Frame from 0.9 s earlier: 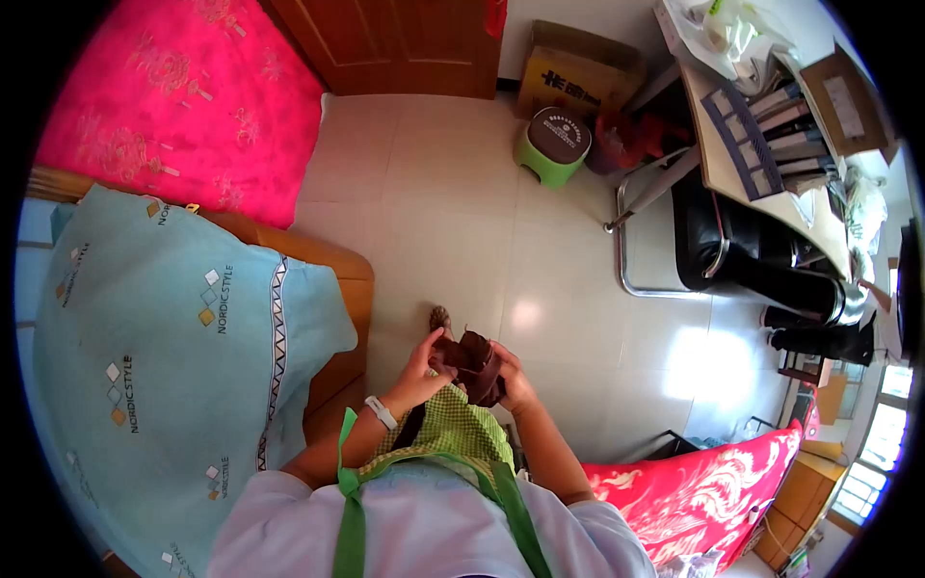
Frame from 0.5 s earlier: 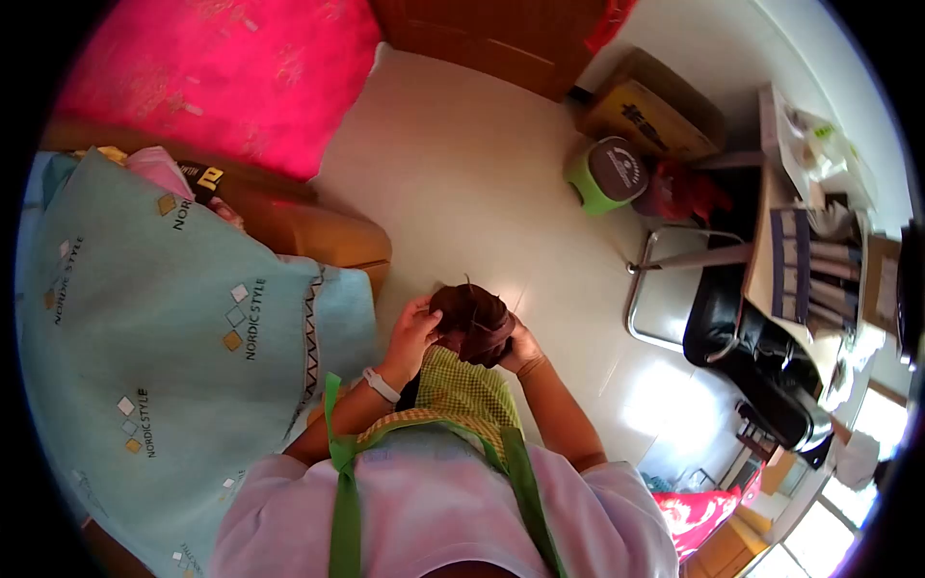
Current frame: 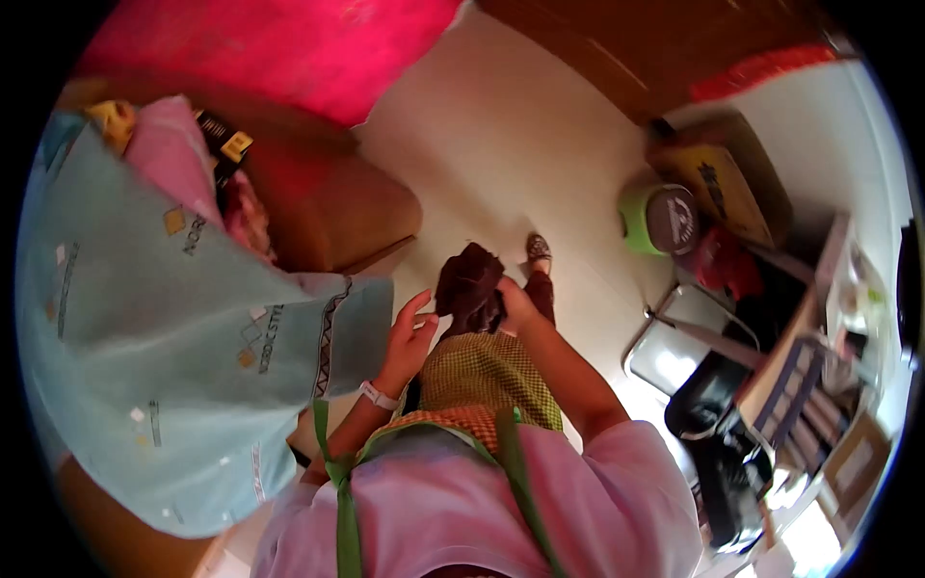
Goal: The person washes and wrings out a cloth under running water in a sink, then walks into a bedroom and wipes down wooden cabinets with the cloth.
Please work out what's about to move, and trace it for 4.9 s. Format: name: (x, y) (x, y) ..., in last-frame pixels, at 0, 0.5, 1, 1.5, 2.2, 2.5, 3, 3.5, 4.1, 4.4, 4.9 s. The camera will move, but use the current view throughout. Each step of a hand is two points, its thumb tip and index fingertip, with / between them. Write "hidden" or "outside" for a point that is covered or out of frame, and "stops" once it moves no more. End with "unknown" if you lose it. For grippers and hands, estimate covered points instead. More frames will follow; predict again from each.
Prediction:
dark brown cloth: (470, 286) (516, 168) (350, 182) (246, 107) (245, 132) (318, 149) (303, 120) (348, 146) (288, 133) (302, 122) (338, 152)
left hand: (432, 322)/(426, 294) (425, 217)/(403, 205) (245, 177)/(235, 166) (206, 89)/(199, 90) (279, 159)/(272, 160) (326, 164)/(324, 161) (321, 134)/(314, 130) (307, 161)/(301, 160) (268, 142)/(262, 141) (251, 124)/(243, 127) (240, 118)/(232, 119)
right hand: (478, 270)/(460, 273) (515, 156)/(503, 161) (356, 153)/(348, 162) (243, 116)/(247, 102) (247, 131)/(236, 123) (321, 151)/(307, 140) (290, 118)/(282, 110) (332, 145)/(329, 142) (283, 132)/(276, 128) (297, 119)/(296, 118) (325, 148)/(323, 156)

